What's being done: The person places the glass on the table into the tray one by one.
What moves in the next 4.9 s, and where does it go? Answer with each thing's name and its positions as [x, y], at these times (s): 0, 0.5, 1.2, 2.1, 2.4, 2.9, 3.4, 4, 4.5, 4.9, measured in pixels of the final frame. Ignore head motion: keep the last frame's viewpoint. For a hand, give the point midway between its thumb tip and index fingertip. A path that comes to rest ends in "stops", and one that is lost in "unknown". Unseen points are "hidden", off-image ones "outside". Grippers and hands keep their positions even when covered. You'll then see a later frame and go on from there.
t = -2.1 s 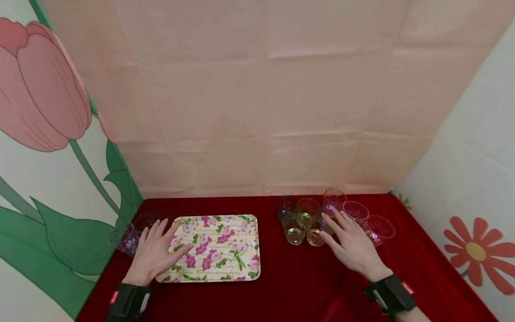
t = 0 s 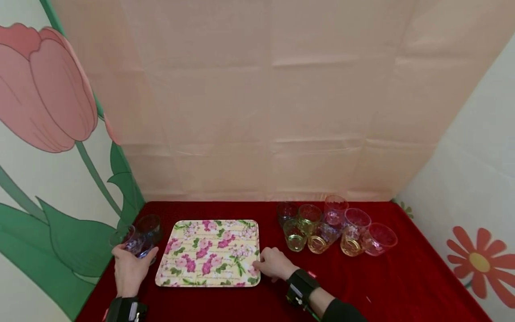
blue-tinted glass: [140, 247] [139, 246] [148, 236] [173, 225] [180, 222] stops
left hand: [152, 248] [152, 248] [164, 234] [189, 223] [195, 219] [193, 219] [192, 219] [188, 213] [177, 215] [158, 224]

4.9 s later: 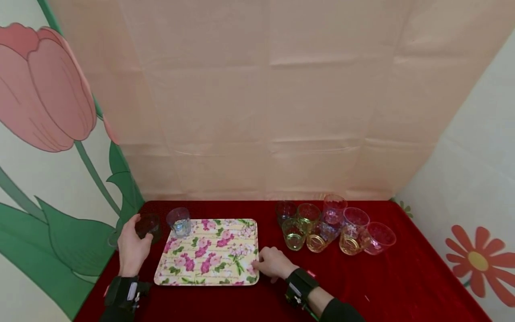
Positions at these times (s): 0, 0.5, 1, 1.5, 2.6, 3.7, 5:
clear lilac-tinted glass: [125, 239] [125, 239] [125, 238] [125, 238] [125, 244] [144, 240] [167, 244]
left hand: [157, 224] [138, 236] [133, 237] [136, 236] [138, 237] [161, 233] [185, 240]

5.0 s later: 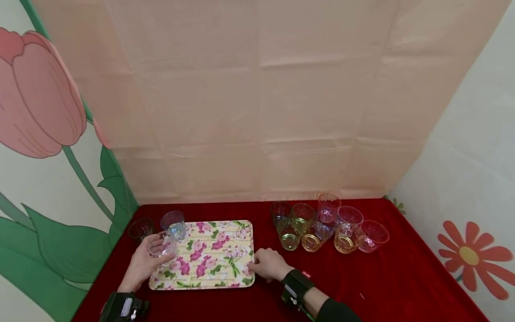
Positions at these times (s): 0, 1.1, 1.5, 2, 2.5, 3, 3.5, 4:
smoky gray glass: [142, 230] [142, 230] [142, 230] [142, 230] [141, 231] [141, 231] [139, 234] [133, 245]
left hand: [180, 244] [178, 238] [157, 229] [148, 236] [150, 233] [153, 231] [151, 232] [151, 239]

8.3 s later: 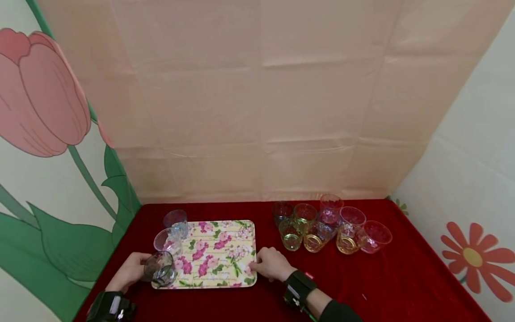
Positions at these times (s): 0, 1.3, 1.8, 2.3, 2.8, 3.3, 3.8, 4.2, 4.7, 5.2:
pink glass: [376, 236] [376, 236] [376, 236] [376, 236] [373, 236] [381, 233] [388, 227] [385, 221] [353, 208] [308, 207]
right hand: [266, 270] [313, 224] [370, 212] [393, 230] [389, 233] [396, 229] [399, 220] [394, 213] [361, 199] [314, 198]

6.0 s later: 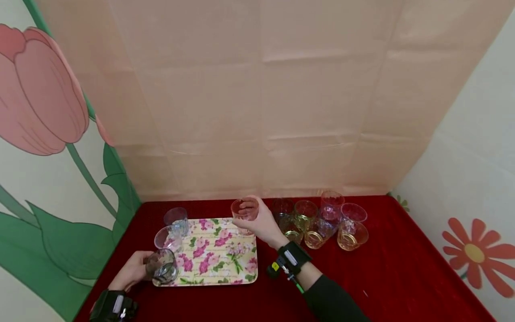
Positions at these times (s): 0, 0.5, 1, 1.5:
pink glass: [245, 215] [219, 217] [205, 221] [201, 225]
right hand: [251, 209] [227, 213] [215, 219] [213, 223]

